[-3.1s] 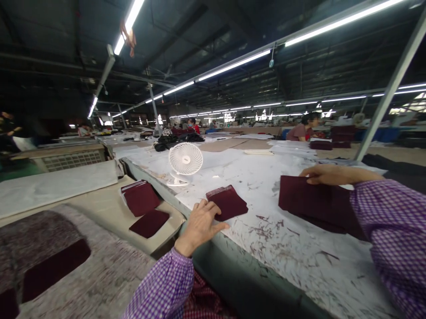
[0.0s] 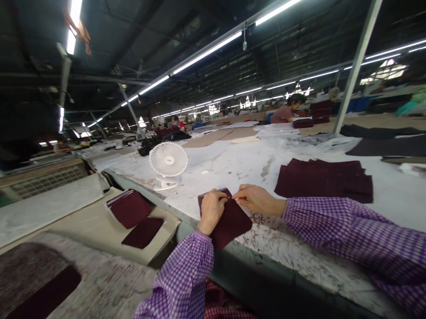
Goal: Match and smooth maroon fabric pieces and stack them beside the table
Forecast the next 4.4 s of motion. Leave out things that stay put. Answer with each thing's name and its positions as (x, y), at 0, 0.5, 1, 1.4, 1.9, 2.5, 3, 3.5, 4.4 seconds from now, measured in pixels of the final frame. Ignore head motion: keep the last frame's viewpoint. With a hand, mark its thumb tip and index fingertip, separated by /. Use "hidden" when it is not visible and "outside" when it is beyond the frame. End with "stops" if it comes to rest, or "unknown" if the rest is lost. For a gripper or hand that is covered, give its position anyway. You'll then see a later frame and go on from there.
maroon fabric piece: (230, 223) (230, 224) (231, 224) (232, 224) (228, 223) (228, 223) (229, 223) (229, 223) (297, 180)
maroon fabric piece: (202, 200) (202, 200) (202, 200) (202, 200) (202, 200) (202, 200) (202, 200) (202, 200) (213, 208)
left hand: (226, 199)/(229, 197) (225, 200)/(231, 200) (226, 199)/(231, 201) (226, 199)/(231, 200) (210, 207)/(214, 206) (209, 208)/(211, 209) (199, 209)/(203, 210) (198, 210)/(203, 212) (204, 215)/(208, 217)
right hand: (238, 201)/(233, 202) (239, 204)/(235, 206) (239, 200)/(227, 198) (236, 202)/(230, 202) (236, 199)/(228, 202) (230, 201)/(214, 206) (227, 201)/(211, 207) (225, 201)/(208, 210) (298, 165)/(293, 162)

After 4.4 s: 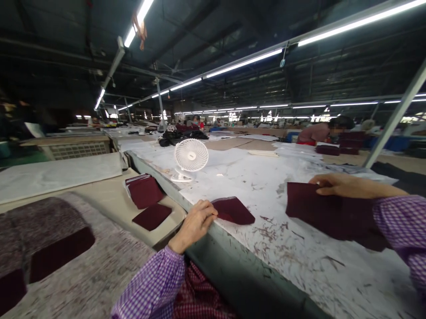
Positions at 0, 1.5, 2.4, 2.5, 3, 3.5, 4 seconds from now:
maroon fabric piece: (232, 210) (235, 226) (235, 225) (235, 225) (231, 224) stops
left hand: (216, 215)/(219, 218) (232, 205)/(235, 202) (234, 205)/(237, 207) (234, 206)/(237, 207) (222, 204)/(228, 205) (220, 206)/(223, 209) (206, 206)/(210, 205)
right hand: (321, 191)/(315, 186) (246, 214)/(240, 210) (247, 208)/(236, 202) (248, 206)/(238, 200) (244, 206)/(235, 204) (242, 208)/(229, 209) (235, 207)/(222, 206)

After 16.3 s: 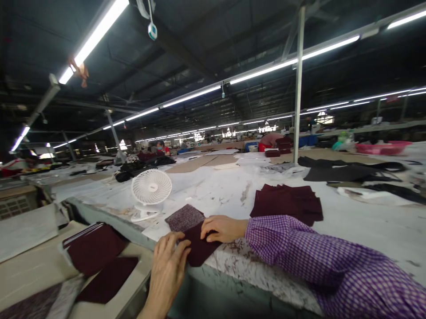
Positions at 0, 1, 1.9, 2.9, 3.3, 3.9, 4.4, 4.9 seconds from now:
maroon fabric piece: hidden (197, 246) (198, 244) (197, 232) (202, 239) (207, 228) (230, 190) hidden
maroon fabric piece: hidden hidden hidden hidden hidden (205, 247) (205, 237) (216, 250)
left hand: (190, 250)/(193, 245) (189, 252)/(192, 249) (184, 256)/(187, 257) (190, 263)/(196, 259) (195, 246)/(198, 247) (195, 246)/(200, 241) (197, 233)/(197, 236) (211, 242)/(205, 227)
right hand: (208, 244)/(201, 243) (202, 244)/(203, 249) (201, 241)/(203, 245) (203, 219)/(205, 225) (200, 235)/(198, 238) (202, 225)/(213, 230) (229, 180)/(228, 183) (225, 228)/(219, 210)

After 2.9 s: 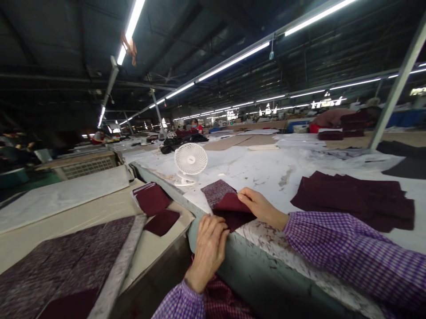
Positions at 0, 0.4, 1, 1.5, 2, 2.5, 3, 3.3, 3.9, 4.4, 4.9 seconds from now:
maroon fabric piece: (232, 205) (236, 212) (241, 204) (270, 171) hidden hidden hidden hidden hidden hidden hidden
maroon fabric piece: hidden hidden (238, 219) (239, 211) (251, 225) (258, 234) (263, 237) (263, 237) (265, 238) (265, 238) (262, 236)
left hand: (224, 229)/(230, 227) (228, 216)/(231, 218) (229, 216)/(234, 213) (232, 206)/(231, 208) (248, 217)/(241, 202) (251, 201)/(251, 202) (254, 208)/(259, 205) (255, 208)/(262, 208) (257, 208)/(263, 211) (256, 211)/(263, 212) (239, 215)/(245, 217)
right hand: (238, 195)/(239, 200) (235, 209)/(232, 210) (237, 200)/(247, 207) (271, 160)/(269, 164) (263, 208)/(255, 189) (270, 224)/(257, 197) (273, 212)/(265, 209) (273, 214)/(264, 213) (272, 206)/(263, 205) (270, 211)/(261, 213) (272, 212)/(256, 214)

